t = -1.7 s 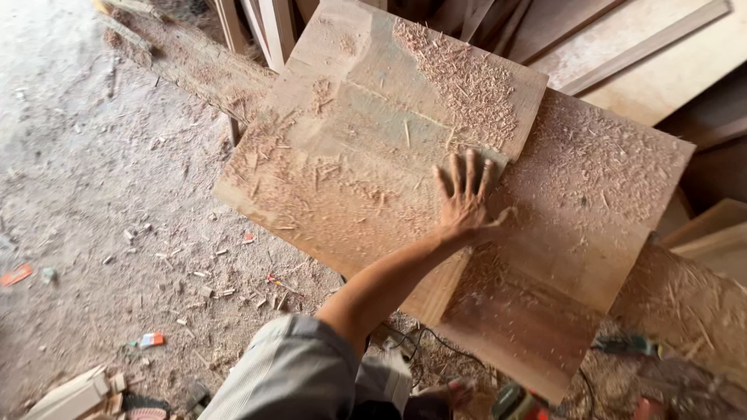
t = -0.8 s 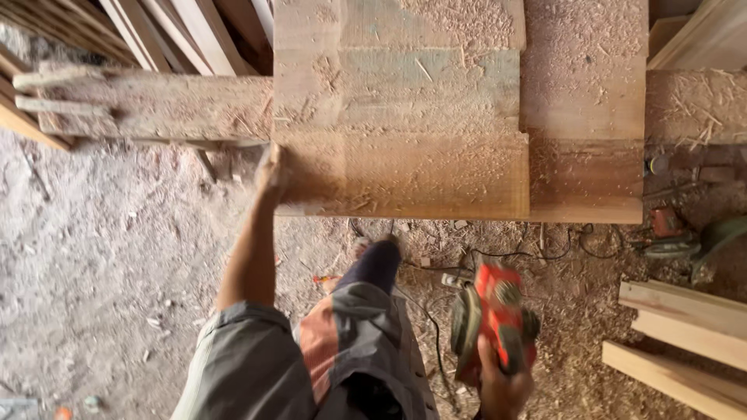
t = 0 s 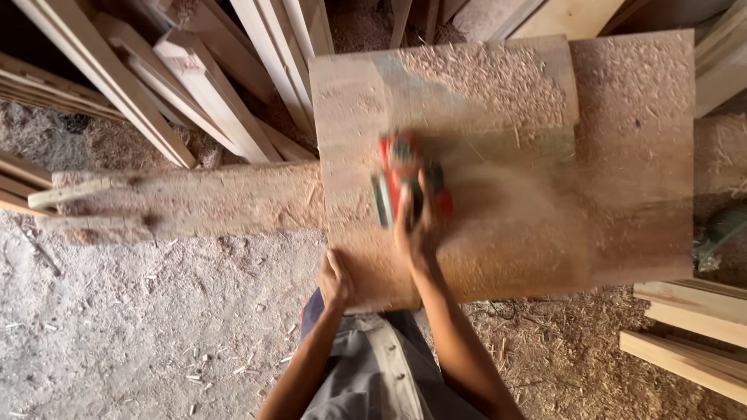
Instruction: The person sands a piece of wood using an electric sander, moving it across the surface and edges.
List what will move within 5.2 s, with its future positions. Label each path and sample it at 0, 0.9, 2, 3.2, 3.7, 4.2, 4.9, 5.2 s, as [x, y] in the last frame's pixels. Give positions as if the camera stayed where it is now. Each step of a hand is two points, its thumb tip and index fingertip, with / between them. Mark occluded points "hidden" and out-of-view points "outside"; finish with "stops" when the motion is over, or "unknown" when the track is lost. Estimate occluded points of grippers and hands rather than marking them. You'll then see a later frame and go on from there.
red electric hand planer: [409, 184] [435, 230] [420, 91] [440, 352] [427, 229] [426, 80] [431, 346] [435, 254]
left hand: [331, 251]/[336, 250] [341, 248]/[339, 241] [346, 257]/[345, 246] [372, 271]/[368, 258] [356, 262]/[338, 250] [361, 260]/[344, 251] [358, 264]/[346, 245] [362, 258]/[346, 240]
right hand: [406, 194]/[423, 174] [443, 245]/[431, 234] [431, 84]/[422, 76] [453, 371]/[447, 347] [433, 229]/[436, 217] [439, 55]/[429, 58] [438, 373]/[443, 344] [445, 270]/[441, 250]

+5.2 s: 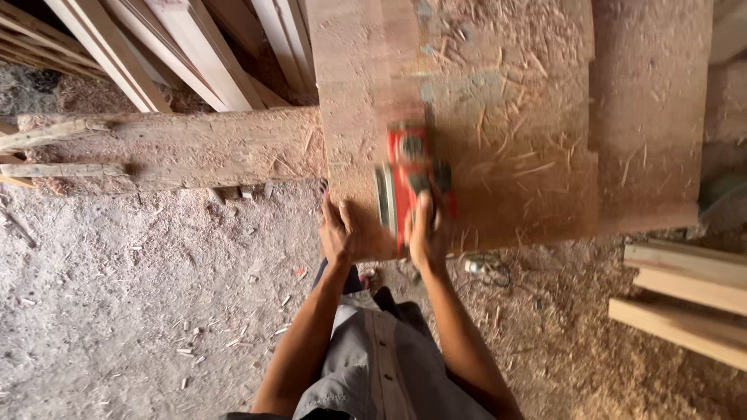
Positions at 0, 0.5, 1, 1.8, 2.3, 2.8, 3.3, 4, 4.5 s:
red electric hand planer: [413, 184] outside [390, 128] [440, 148] outside [455, 236] [447, 184] outside outside
left hand: [343, 203]/[325, 188] [344, 191]/[325, 183] [330, 194]/[326, 188] [335, 194]/[324, 189] [344, 194]/[327, 189] [346, 203]/[328, 196] [342, 205]/[324, 198] [356, 177]/[340, 175] [358, 187]/[340, 183]
right hand: [425, 198]/[420, 181] outside [400, 147]/[388, 150] [455, 152]/[445, 166] outside [467, 258]/[462, 234] [458, 194]/[454, 174] outside outside

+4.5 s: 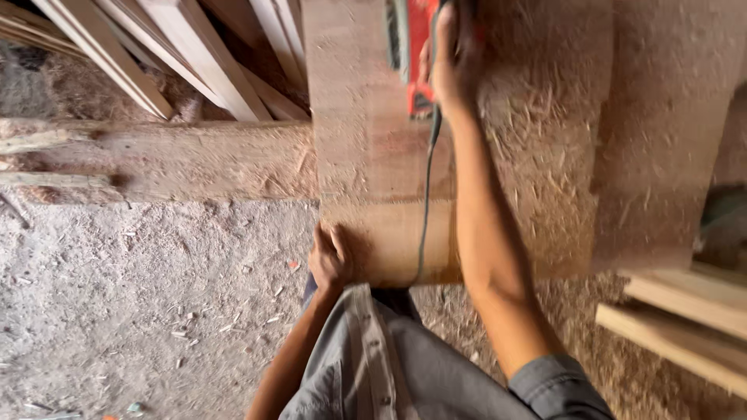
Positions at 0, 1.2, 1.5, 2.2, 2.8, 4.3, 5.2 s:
red electric hand planer: [430, 44] [422, 111] [413, 47] [407, 181] [494, 261] [508, 275] [454, 64]
left hand: [335, 228]/[317, 220] [328, 224]/[312, 221] [330, 223]/[313, 217] [319, 220]/[314, 218] [441, 243]/[443, 217] [367, 184]/[358, 173] [335, 219]/[338, 233]
right hand: [448, 19]/[432, 23] [436, 105]/[439, 87] [427, 28]/[432, 11] [409, 203]/[412, 170] [443, 291]/[453, 257] [506, 290]/[493, 276] [474, 40]/[462, 56]

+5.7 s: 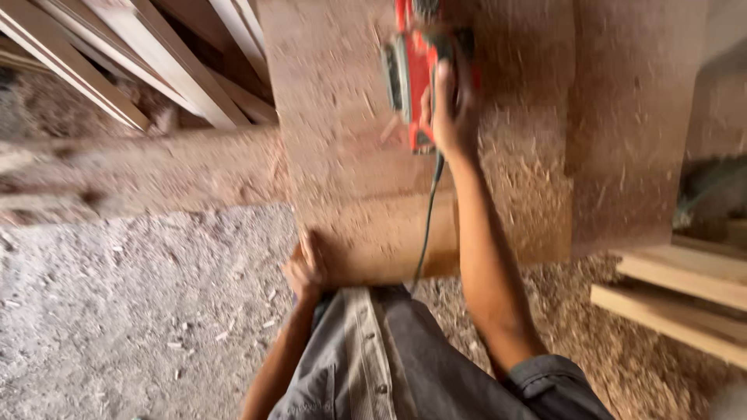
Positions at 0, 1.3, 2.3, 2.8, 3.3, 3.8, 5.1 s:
red electric hand planer: [427, 70] [440, 137] [446, 51] [451, 316] [425, 158] outside [477, 206]
left hand: [310, 237]/[311, 240] [310, 238]/[317, 255] [320, 234]/[317, 245] [307, 228]/[298, 233] [300, 236]/[303, 246] [307, 238]/[303, 249] [427, 214]/[424, 197]
right hand: [443, 73]/[439, 44] [464, 130]/[444, 125] [464, 31]/[453, 22] [466, 345]/[464, 313] [440, 158]/[429, 140] outside [412, 258]/[421, 219]

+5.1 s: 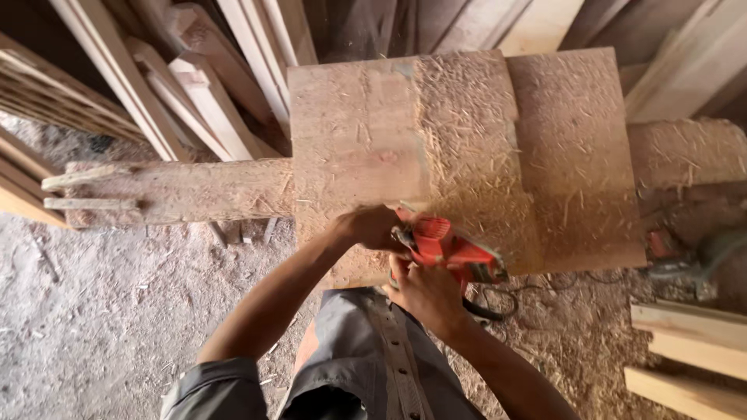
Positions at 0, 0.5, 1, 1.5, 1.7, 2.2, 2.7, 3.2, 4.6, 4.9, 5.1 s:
red electric hand planer: [449, 249] [446, 239] [459, 300] [441, 185] [435, 111] [430, 95] [447, 306] [433, 149] [437, 222] [421, 112] [408, 76]
left hand: [405, 251]/[406, 237] [388, 225]/[398, 228] [315, 224]/[301, 237] [314, 236]/[308, 253] [312, 239]/[313, 251] [315, 243]/[310, 259] [309, 247]/[303, 260] [316, 242]/[309, 264] [309, 238]/[303, 251] [311, 242]/[309, 259] [316, 241]/[310, 260]
right hand: [385, 287]/[396, 252] [392, 281]/[403, 253] [474, 312]/[467, 295] [457, 177]/[455, 170] [447, 91]/[440, 119] [438, 93]/[443, 74] [455, 328]/[460, 305] [442, 142]/[440, 131] [442, 231]/[448, 212] [425, 102]/[433, 89] [412, 57]/[423, 46]

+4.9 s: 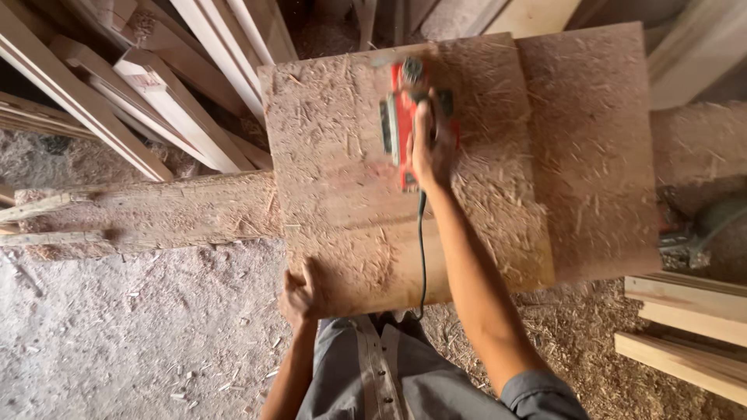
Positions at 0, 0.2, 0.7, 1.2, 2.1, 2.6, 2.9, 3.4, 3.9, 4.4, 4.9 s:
red electric hand planer: [417, 120] [397, 77] [399, 115] [472, 285] [457, 244] [451, 269] [467, 268] [528, 336] [520, 315] [469, 149] [459, 50]
left hand: [304, 265]/[304, 281] [310, 264]/[305, 283] [301, 262]/[293, 277] [341, 230]/[339, 225] [429, 263]/[405, 268] [419, 285]/[408, 289] [324, 260]/[320, 254] outside [392, 277]/[384, 258] [318, 253]/[316, 272] [318, 254]/[307, 266]
right hand: [421, 109]/[428, 90] [402, 56]/[411, 39] [399, 114]/[400, 85] [473, 294]/[462, 274] [432, 289]/[433, 289] [431, 323]/[435, 330] [431, 309]/[438, 299] [537, 333]/[534, 309] [537, 331]/[533, 302] [478, 139]/[475, 129] [470, 32]/[476, 3]

